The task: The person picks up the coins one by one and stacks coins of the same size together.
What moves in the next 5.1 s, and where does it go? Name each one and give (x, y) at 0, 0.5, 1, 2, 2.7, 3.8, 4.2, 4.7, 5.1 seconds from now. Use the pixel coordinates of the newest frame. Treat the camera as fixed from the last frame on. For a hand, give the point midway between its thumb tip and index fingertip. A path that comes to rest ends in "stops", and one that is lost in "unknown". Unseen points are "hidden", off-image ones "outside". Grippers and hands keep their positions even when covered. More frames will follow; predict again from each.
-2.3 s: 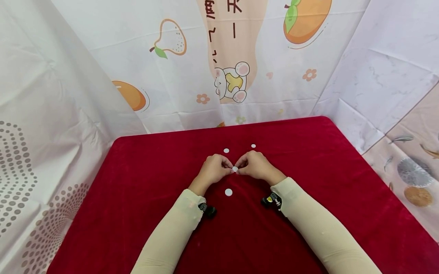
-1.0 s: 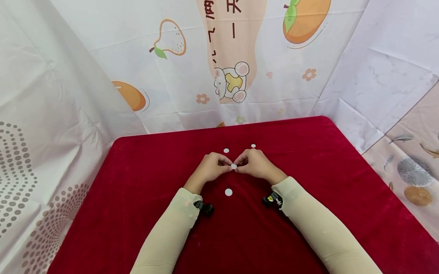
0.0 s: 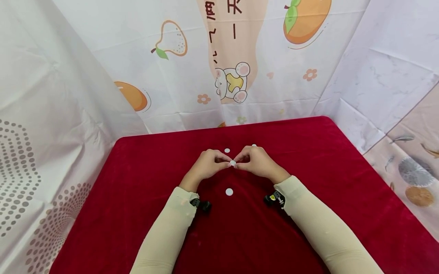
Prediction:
medium silver coin: (233, 163) (233, 163) (234, 161) (232, 174) (229, 182) (230, 189) stops
left hand: (230, 164) (230, 164) (232, 163) (230, 177) (227, 185) (225, 190) stops
right hand: (232, 166) (232, 165) (234, 164) (232, 177) (229, 185) (231, 192) stops

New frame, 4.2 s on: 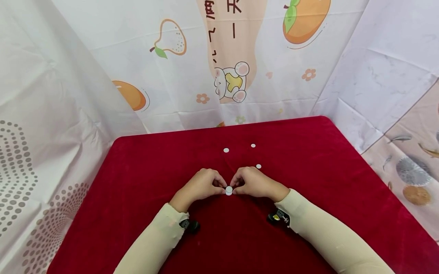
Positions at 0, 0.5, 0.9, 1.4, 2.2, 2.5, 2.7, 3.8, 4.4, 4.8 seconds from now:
medium silver coin: (229, 190) (229, 189) (230, 189) (232, 187) (234, 189) (237, 189) (239, 189) stops
left hand: (224, 192) (225, 192) (225, 191) (228, 189) (228, 193) (227, 195) (227, 194) (224, 192) (224, 169) (223, 158)
right hand: (232, 192) (231, 192) (232, 192) (233, 190) (234, 191) (236, 192) (239, 191) (241, 189) (235, 168) (232, 158)

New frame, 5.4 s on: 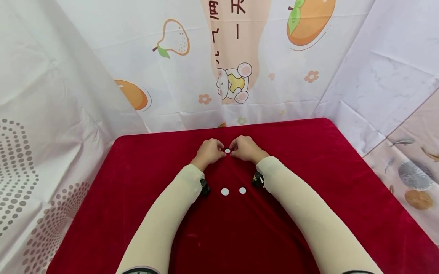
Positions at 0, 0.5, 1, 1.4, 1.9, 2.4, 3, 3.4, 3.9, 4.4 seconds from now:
medium silver coin: (227, 151) (228, 151) (229, 152) (229, 154) (231, 156) (235, 162) (239, 173) (242, 180) (243, 187) (242, 189)
left hand: (223, 152) (225, 154) (225, 154) (227, 155) (229, 158) (233, 165) (237, 175) (239, 183) (240, 190) (239, 192)
right hand: (229, 153) (228, 153) (229, 154) (229, 156) (231, 158) (235, 165) (240, 176) (242, 184) (244, 190) (244, 192)

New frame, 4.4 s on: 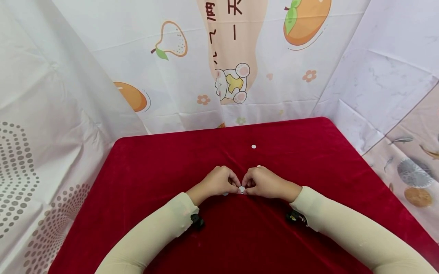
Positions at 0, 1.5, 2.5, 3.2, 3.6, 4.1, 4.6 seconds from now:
left hand: (238, 192) (239, 193) (250, 168) (256, 168) stops
right hand: (243, 192) (244, 193) (257, 169) (259, 169) stops

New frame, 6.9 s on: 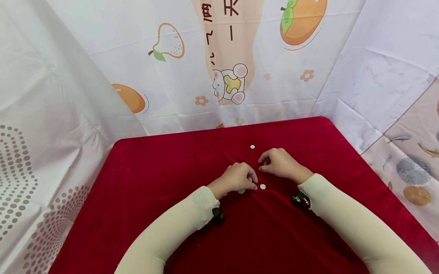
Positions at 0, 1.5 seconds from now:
left hand: (256, 188) (244, 193)
right hand: (259, 168) (252, 148)

